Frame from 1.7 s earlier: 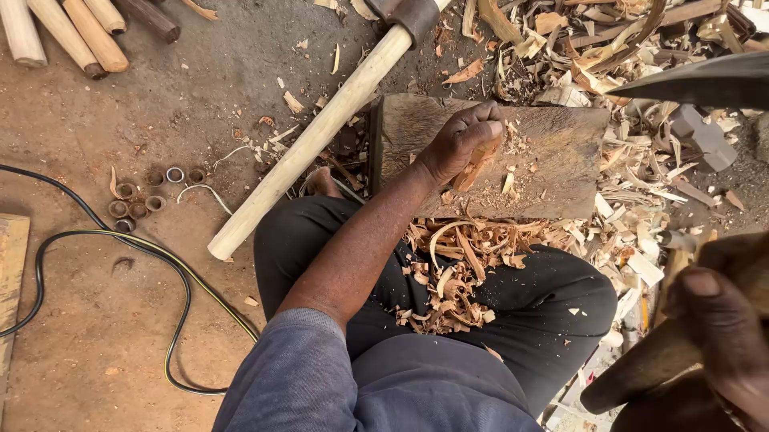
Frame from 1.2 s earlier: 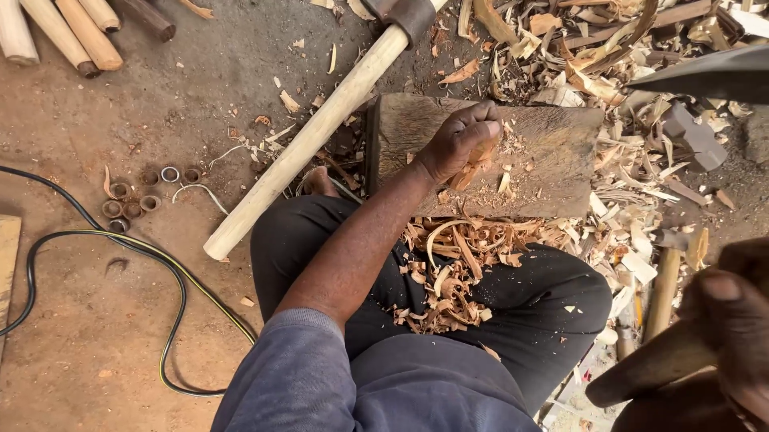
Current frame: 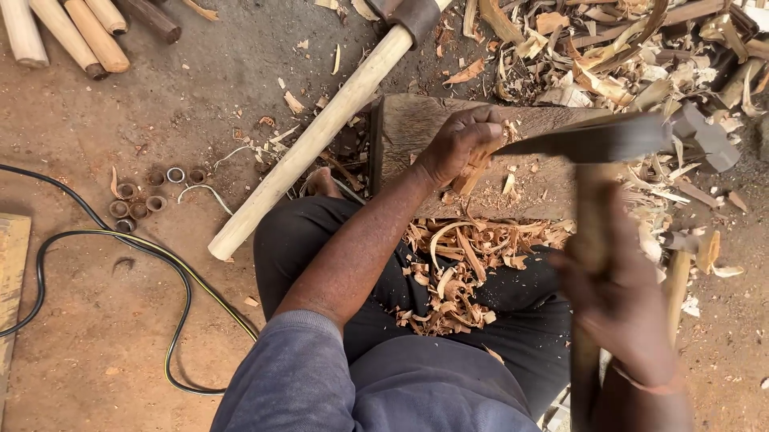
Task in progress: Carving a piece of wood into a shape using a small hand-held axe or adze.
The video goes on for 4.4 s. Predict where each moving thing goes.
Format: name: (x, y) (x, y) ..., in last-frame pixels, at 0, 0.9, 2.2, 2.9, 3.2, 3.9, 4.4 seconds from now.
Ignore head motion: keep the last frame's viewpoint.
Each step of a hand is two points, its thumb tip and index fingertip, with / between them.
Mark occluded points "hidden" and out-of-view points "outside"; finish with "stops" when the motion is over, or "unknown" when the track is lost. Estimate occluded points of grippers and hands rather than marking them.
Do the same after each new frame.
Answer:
small adze with wooden handle: (591, 234) (669, 255) (527, 256) (728, 304) (519, 255) (708, 292) (704, 281)
left hand: (496, 132)/(491, 138) (491, 120)/(491, 128) (495, 121)/(511, 100) (495, 131)/(492, 138) (492, 128)/(489, 136) (488, 123)/(492, 130) (490, 120)/(492, 129)
right hand: (564, 269)/(615, 188) (585, 284)/(669, 213) (524, 264)/(549, 187) (688, 316)/(751, 269) (523, 265)/(548, 199) (551, 270)/(608, 198) (588, 273)/(676, 196)

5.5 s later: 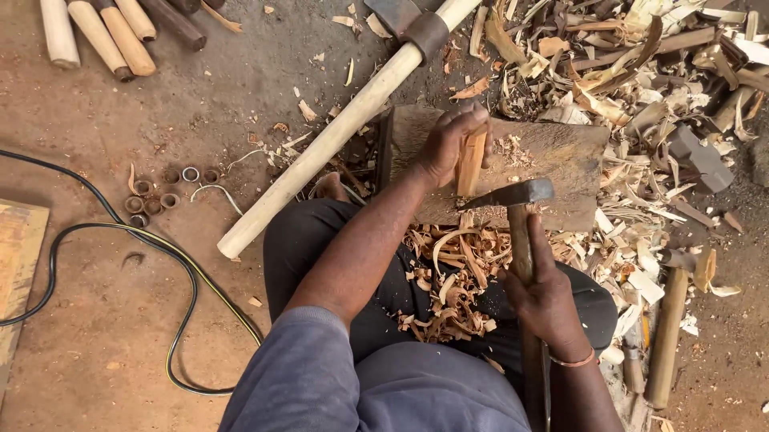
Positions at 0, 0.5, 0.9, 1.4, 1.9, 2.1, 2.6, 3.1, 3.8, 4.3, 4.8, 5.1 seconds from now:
small orange-brown wooden handle piece: (471, 160) (475, 166) (480, 169) (478, 166) (484, 172) (490, 172) (489, 172) (492, 172) (484, 170) (470, 164) (474, 166) (472, 171)
small adze with wooden handle: (524, 258) (591, 238) (735, 290) (733, 293) (744, 307) (540, 253) (532, 255) (527, 256) (574, 265) (539, 267) (568, 258) (552, 248)
left hand: (480, 115)/(488, 125) (491, 132)/(489, 138) (499, 140)/(497, 147) (499, 136)/(493, 144) (508, 140)/(503, 148) (512, 146)/(503, 156) (513, 145)/(505, 155) (512, 143)/(500, 151) (501, 135)/(495, 144) (477, 98)/(494, 129) (496, 136)/(487, 141) (498, 138)/(483, 143)
right hand: (504, 276)/(538, 214) (568, 265)/(653, 190) (550, 263)/(596, 189) (577, 271)/(639, 201) (682, 330)/(680, 332) (536, 270)/(571, 205) (528, 271)/(548, 207) (531, 275)/(549, 213) (550, 290)/(598, 226) (520, 277)/(558, 219) (541, 280)/(588, 212) (540, 271)/(608, 200)

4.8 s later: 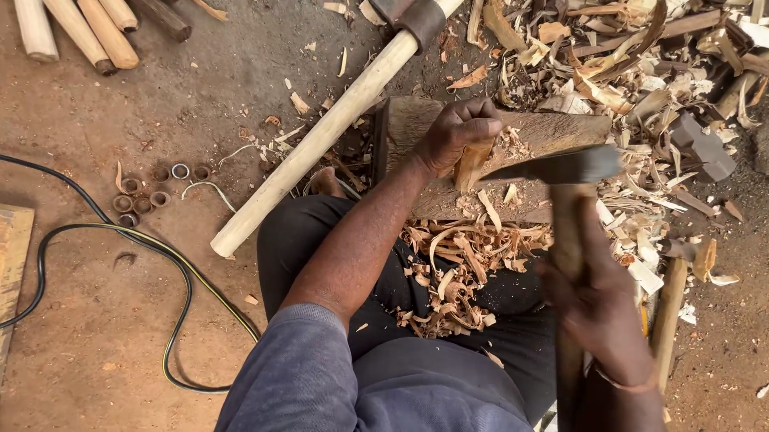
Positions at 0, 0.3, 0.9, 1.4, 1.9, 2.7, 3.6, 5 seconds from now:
small orange-brown wooden handle piece: (473, 157) (472, 162) (478, 166) (476, 163) (474, 164) (473, 153) (469, 138) (474, 160)
small adze with wooden handle: (570, 250) (553, 240) (569, 237) (561, 240) (545, 245) (679, 261) (550, 246) (532, 243)
left hand: (496, 126)/(487, 131) (498, 128)/(483, 133) (502, 133)/(488, 138) (507, 134)/(496, 138) (504, 131)/(493, 135) (496, 120)/(486, 124) (488, 112)/(465, 111) (491, 121)/(488, 138)
right hand: (542, 271)/(590, 203) (541, 262)/(611, 191) (544, 260)/(602, 185) (543, 256)/(587, 182) (527, 259)/(558, 189) (591, 277)/(679, 212) (527, 255)/(572, 199) (515, 259)/(545, 197)

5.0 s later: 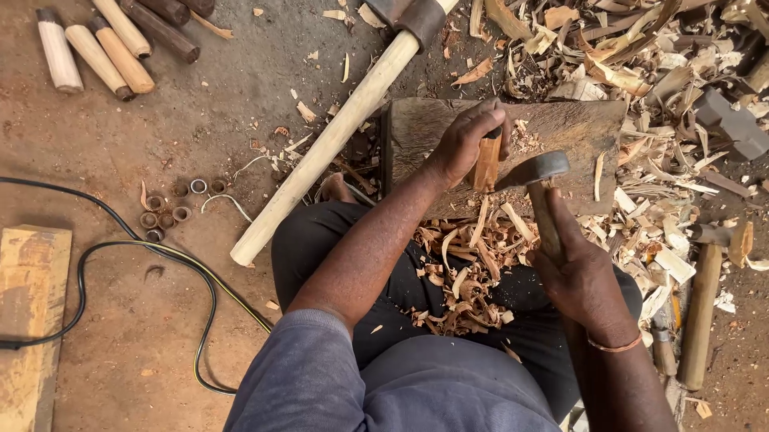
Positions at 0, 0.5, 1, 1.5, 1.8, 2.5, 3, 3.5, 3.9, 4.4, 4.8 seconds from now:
small adze with wooden handle: (552, 240) (556, 235) (556, 239) (565, 241) (719, 257) (586, 240) (579, 239) (552, 249) (552, 241) (548, 242) (567, 240)
left hand: (502, 117)/(500, 134) (514, 131)/(503, 136) (514, 129)/(505, 136) (513, 133)/(505, 139) (514, 129)/(501, 138) (509, 125)/(503, 138) (514, 123)/(506, 134) (512, 122)/(504, 134) (519, 125)/(510, 136) (520, 127)/(509, 136) (525, 123)/(517, 127)
right hand: (534, 257)/(563, 192) (537, 253)/(575, 181) (541, 259)/(572, 185) (548, 259)/(583, 182) (614, 267)/(706, 182) (568, 255)/(611, 176) (557, 257)/(599, 180) (545, 266)/(570, 191) (552, 264)/(587, 187) (542, 262)/(569, 187) (555, 262)/(585, 187)

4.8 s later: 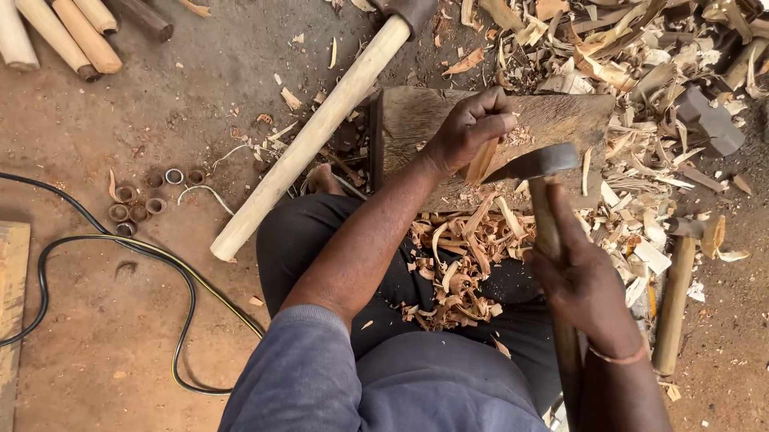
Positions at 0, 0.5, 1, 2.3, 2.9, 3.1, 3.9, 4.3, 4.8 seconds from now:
small orange-brown wooden handle piece: (483, 154) (483, 150) (477, 146) (477, 142) (469, 143) (471, 146) (471, 156) stops
small adze with wooden handle: (549, 236) (579, 225) (538, 241) (551, 234) (533, 233) (660, 235) (550, 224) (579, 230) (590, 231)
left hand: (510, 119)/(502, 123) (505, 122)/(497, 127) (502, 115)/(495, 122) (500, 107)/(494, 117) (489, 92)/(482, 110) (500, 99)/(487, 113) (505, 101)/(490, 117) stops
right hand: (537, 258)/(568, 184) (554, 248)/(609, 169) (532, 257)/(558, 184) (545, 257)/(587, 183) (517, 259)/(544, 189) (597, 270)/(690, 186) (534, 241)/(571, 161) (572, 256)/(631, 183) (544, 251)/(588, 174)

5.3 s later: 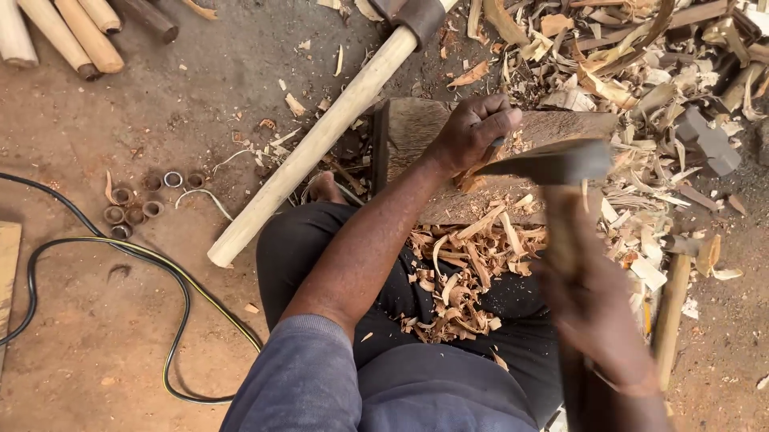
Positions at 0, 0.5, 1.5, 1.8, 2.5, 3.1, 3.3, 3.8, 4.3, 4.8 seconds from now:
small orange-brown wooden handle piece: (481, 163) (480, 160) (472, 147) (473, 154) (460, 140) (456, 115) (232, 37) (454, 120) (436, 128) (434, 126)
small adze with wooden handle: (565, 248) (567, 251) (532, 246) (604, 253) (532, 242) (518, 232) (517, 222) (509, 234) stops
left hand: (516, 115)/(497, 131) (509, 110)/(492, 126) (482, 81)/(485, 113) (504, 112)/(491, 128) (471, 65)/(467, 98) (457, 69)/(455, 74) (157, 27)/(219, 15) (473, 70)/(464, 77) (476, 87)/(459, 95) (473, 86)/(454, 96)
right hand: (550, 272)/(599, 201) (559, 269)/(616, 200) (513, 266)/(550, 200) (562, 286)/(617, 204) (506, 246)/(559, 186) (497, 241)/(535, 177) (497, 235)/(533, 175) (534, 195)/(572, 157) (521, 220)/(539, 176) (465, 251)/(447, 228)

